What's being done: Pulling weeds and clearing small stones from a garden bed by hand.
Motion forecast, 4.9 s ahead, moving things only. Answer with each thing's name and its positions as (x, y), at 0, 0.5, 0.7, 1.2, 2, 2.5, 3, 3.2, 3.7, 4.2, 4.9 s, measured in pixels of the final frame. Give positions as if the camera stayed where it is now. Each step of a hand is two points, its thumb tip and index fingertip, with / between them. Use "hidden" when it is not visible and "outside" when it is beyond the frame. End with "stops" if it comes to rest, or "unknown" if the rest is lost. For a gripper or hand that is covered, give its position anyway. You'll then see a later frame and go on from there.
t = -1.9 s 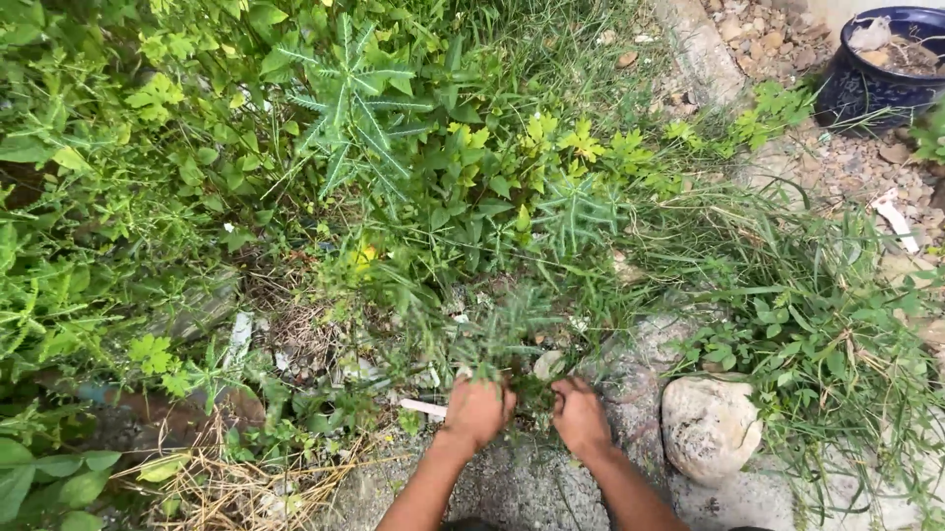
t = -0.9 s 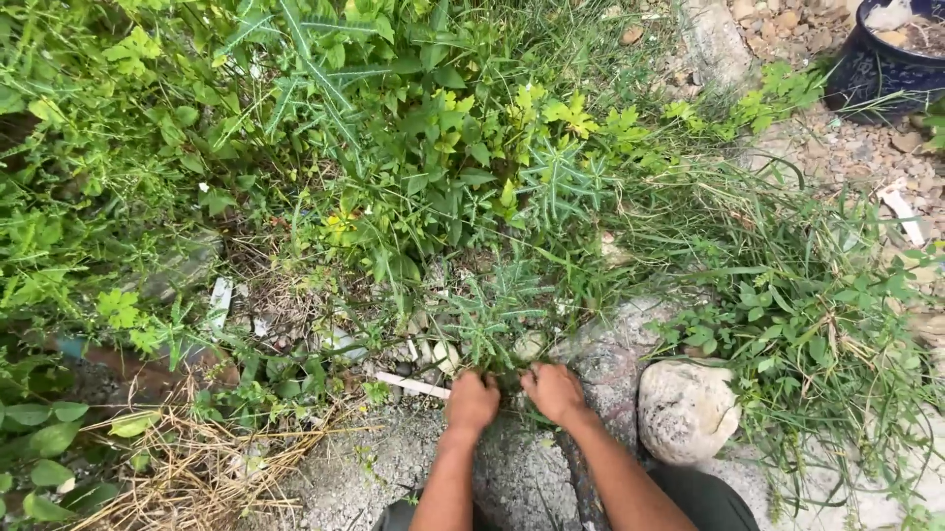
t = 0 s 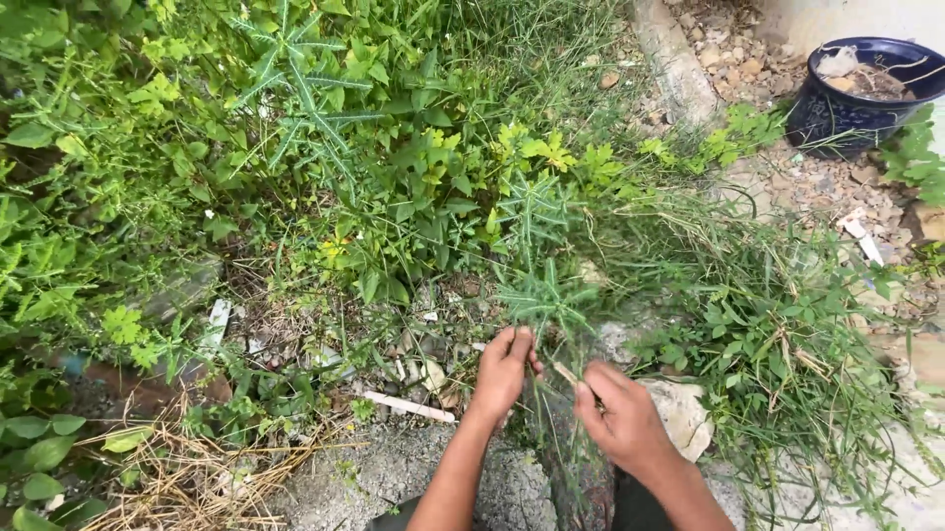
spiky-leaved weed bunch: (546, 317) (565, 288) (537, 326) hidden hidden hidden hidden hidden hidden hidden hidden
handful of thin grass: hidden hidden hidden hidden (500, 374) (433, 320) (356, 336) (363, 345) (388, 385) (457, 377) (478, 379)
left hand: (527, 334)/(539, 348) (765, 241)/(747, 232) (809, 292)/(796, 238) (539, 328)/(538, 302) (516, 400)/(510, 403) (430, 314)/(424, 318) (350, 327)/(351, 322) (370, 348)/(369, 332) (391, 391)/(387, 387) (440, 389)/(438, 382) (449, 380)/(455, 383)
right hand: (583, 389)/(589, 411) (843, 248)/(854, 293) (846, 279)/(876, 286) (612, 324)/(595, 316) (506, 351)/(506, 350) (479, 315)/(475, 299) (430, 335)/(420, 317) (481, 344)/(488, 325) (486, 384)/(483, 346) (492, 386)/(484, 389) (535, 384)/(523, 391)

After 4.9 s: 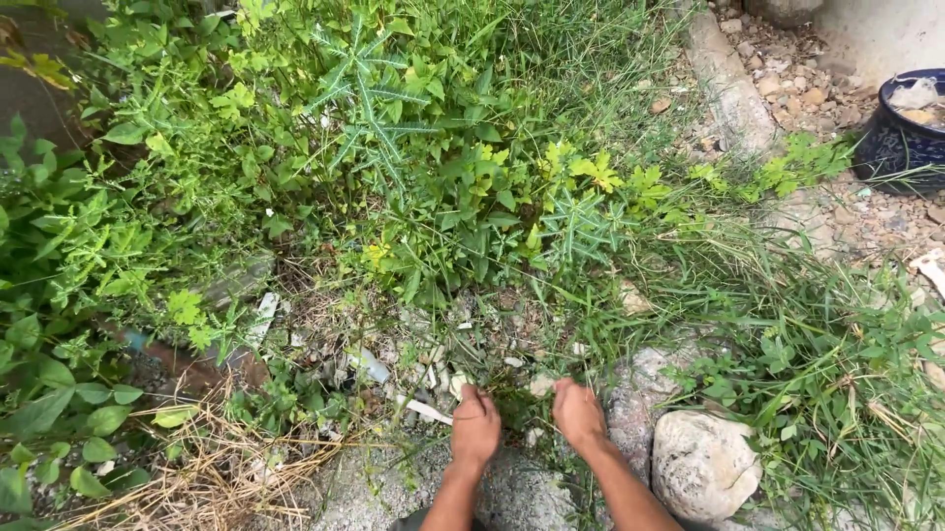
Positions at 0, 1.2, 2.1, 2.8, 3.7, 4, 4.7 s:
handful of thin grass: (509, 395) (579, 302) hidden hidden hidden hidden hidden
handful of leafy weed stems: hidden hidden (405, 306) (415, 328) (409, 361) (418, 385) (464, 366)
left hand: (480, 394)/(486, 397) (556, 295)/(565, 285) (421, 340)/(398, 321) (426, 352)/(424, 359) (401, 402)/(407, 388) (420, 416)/(418, 402) (458, 395)/(453, 347)
right hand: (568, 407)/(554, 413) (575, 253)/(556, 254) (701, 268)/(686, 242) (450, 330)/(450, 321) (496, 350)/(498, 326) (449, 370)/(450, 374) (487, 394)/(474, 376)

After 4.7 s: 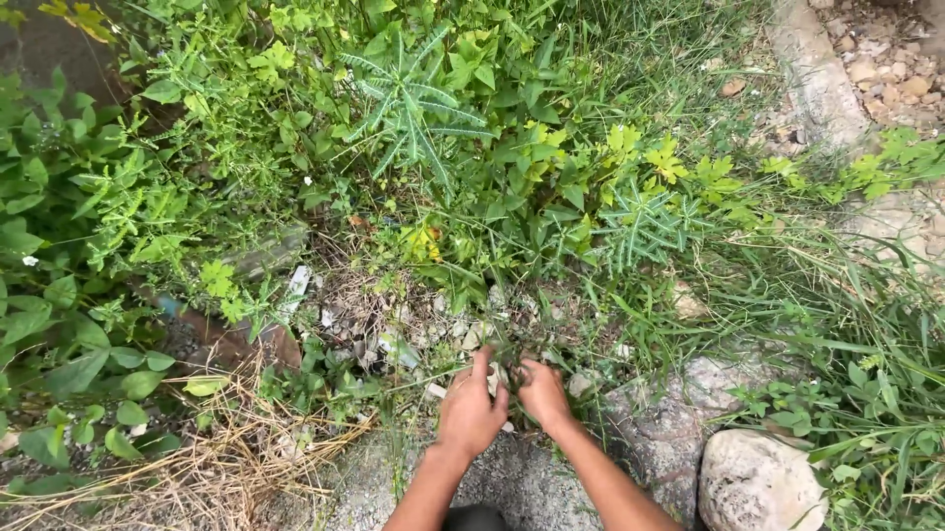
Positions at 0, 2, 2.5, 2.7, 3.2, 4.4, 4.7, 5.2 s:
handful of leafy weed stems: (505, 361) outside hidden hidden hidden hidden hidden hidden
grass clump with brown roots: hidden (566, 425) (586, 414) (591, 420) (569, 404) (548, 391) (539, 386) (531, 388)
left hand: (498, 392)/(496, 340) (558, 401)/(562, 393) (586, 409)/(592, 417) (596, 412)/(598, 424) (561, 402)/(563, 393) (514, 325)/(526, 329) (524, 332)/(519, 329) (536, 351)/(535, 351)
right hand: (523, 389)/(510, 369) outside (581, 337)/(592, 355) (587, 336)/(582, 336) (598, 348)/(593, 354) (581, 365)/(575, 354) (530, 392)/(552, 393) (537, 398)/(538, 407)

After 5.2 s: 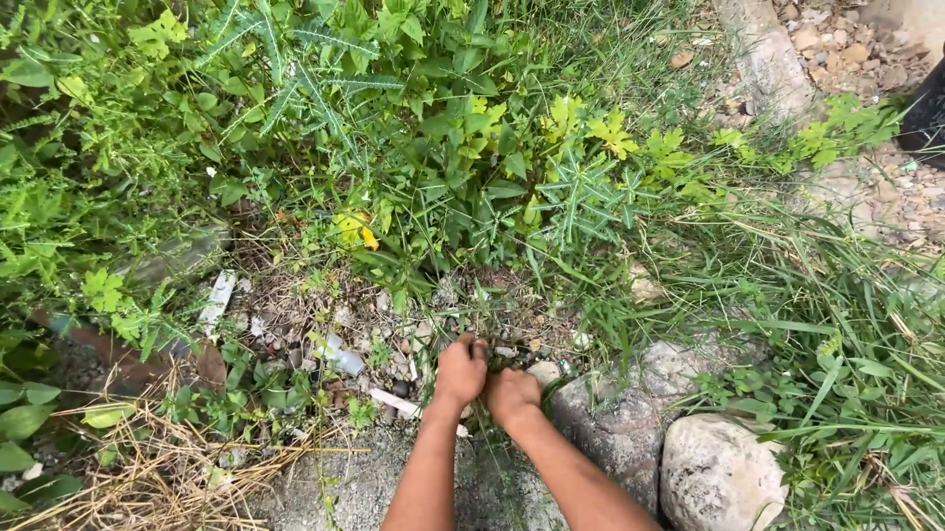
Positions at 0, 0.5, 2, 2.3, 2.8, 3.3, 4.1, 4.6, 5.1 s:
grass clump with brown roots: (489, 386) (494, 380) (493, 387) (494, 387) (491, 375) (501, 378) (511, 390) (509, 397) (507, 398)
left hand: (490, 348)/(489, 348) (480, 345)/(491, 346) (484, 345)/(495, 347) (486, 345)/(496, 348) (488, 347)/(496, 353) (492, 375)/(494, 383) (495, 385)/(489, 380) (507, 390)/(482, 393) (493, 401)/(490, 407)
right hand: (498, 396)/(499, 404) (508, 394)/(511, 411) (499, 395)/(514, 413) (502, 395)/(513, 410) (497, 389)/(503, 390) (507, 400)/(517, 393) (514, 369)/(525, 390) (509, 395)/(522, 404) (503, 383)/(513, 408)

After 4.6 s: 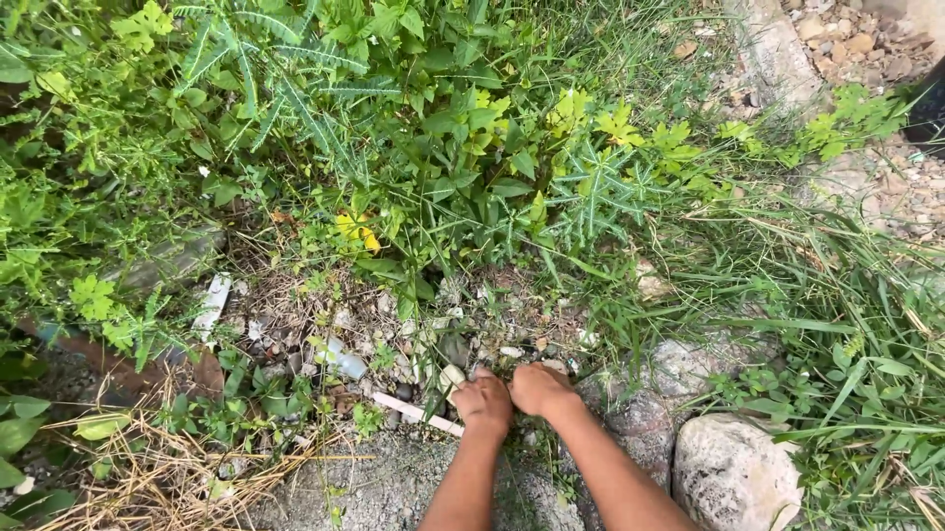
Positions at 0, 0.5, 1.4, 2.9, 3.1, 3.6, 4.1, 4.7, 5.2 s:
grass clump with brown roots: (511, 395) (509, 397) (502, 409) (505, 397) (504, 402) (481, 329) (482, 279) (536, 256) (694, 234)
left hand: (509, 389)/(483, 391) (496, 401)/(492, 406) (509, 391)/(492, 404) (500, 410)/(494, 424) (499, 400)/(494, 418) (469, 333)/(467, 351) (431, 274)/(448, 288) (485, 230)/(510, 192) (644, 241)/(636, 207)
right hand: (511, 393)/(524, 403) (505, 382)/(516, 407) (504, 389)/(519, 405) (508, 401)/(521, 430) (506, 393)/(525, 421) (486, 342)/(497, 344) (509, 286)/(508, 273) (537, 301)/(554, 253) (685, 279)/(729, 225)

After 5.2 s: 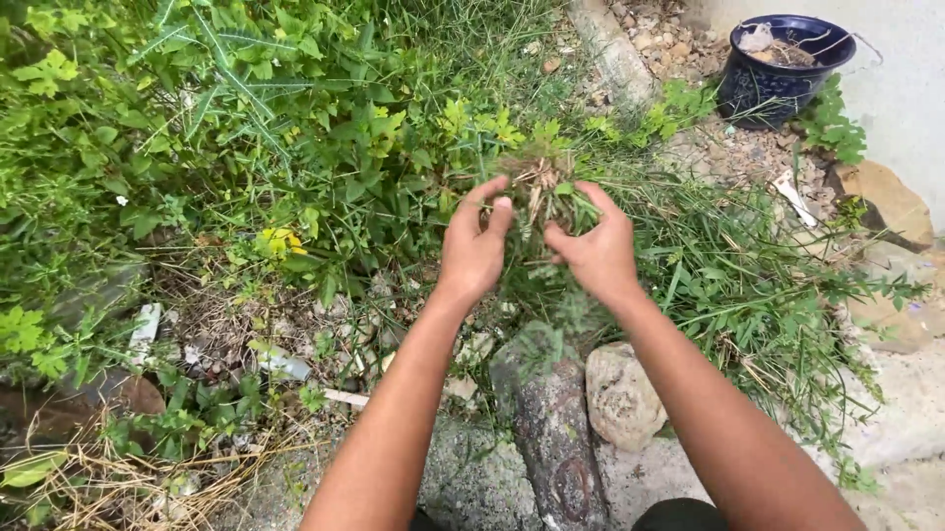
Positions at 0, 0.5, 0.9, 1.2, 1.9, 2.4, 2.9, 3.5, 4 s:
grass clump with brown roots: (539, 195) (798, 170) (718, 207) stops
small long-stemmed grass tuft: hidden hidden (474, 382) (473, 381) (481, 394) (480, 379) (435, 327) (356, 330) (367, 357)
left hand: (504, 204)/(498, 183) (404, 296)/(409, 294) (476, 356)/(466, 350) (474, 348)/(470, 350) (485, 381)/(476, 384) (480, 385)/(481, 383) (432, 329)/(444, 337) (371, 332)/(364, 339) (386, 364)/(374, 377)
right hand: (546, 234)/(570, 188) (765, 197)/(767, 177) (511, 345)/(513, 341) (492, 358)/(491, 346) (501, 362)/(498, 361) (501, 364)/(499, 361) (494, 364)/(491, 363) (468, 419)/(482, 384) (494, 410)/(494, 406)

